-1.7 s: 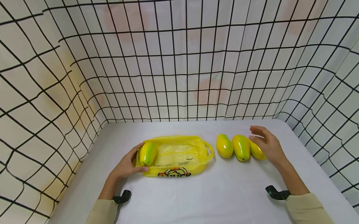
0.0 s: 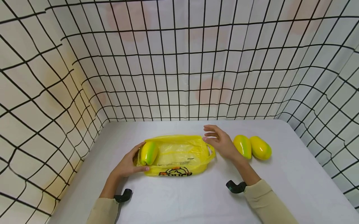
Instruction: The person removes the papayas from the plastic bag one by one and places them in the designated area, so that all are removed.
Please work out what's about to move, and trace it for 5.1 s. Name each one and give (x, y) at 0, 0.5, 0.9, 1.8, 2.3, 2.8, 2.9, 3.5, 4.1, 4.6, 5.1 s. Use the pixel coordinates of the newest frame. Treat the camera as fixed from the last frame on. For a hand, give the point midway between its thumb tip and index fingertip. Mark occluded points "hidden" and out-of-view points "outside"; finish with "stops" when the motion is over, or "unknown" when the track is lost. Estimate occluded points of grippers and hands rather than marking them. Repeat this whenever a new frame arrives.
yellow-green papaya: (149, 152) (149, 152) (149, 152) (149, 152) (149, 152) (149, 152) (149, 152) (149, 153) (151, 153) (158, 152) (166, 149)
right hand: (205, 132) (196, 135) (187, 139) (168, 143) (161, 145) (157, 144) (156, 144) (153, 148) (153, 148) (159, 145) (168, 143)

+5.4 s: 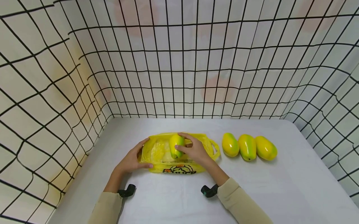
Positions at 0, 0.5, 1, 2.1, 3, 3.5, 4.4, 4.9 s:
yellow-green papaya: (177, 146) (188, 146) (201, 146) (231, 143) (263, 141) (278, 142) (286, 147) (283, 149)
right hand: (179, 140) (190, 139) (203, 139) (234, 136) (267, 132) (282, 132) (288, 137) (285, 139)

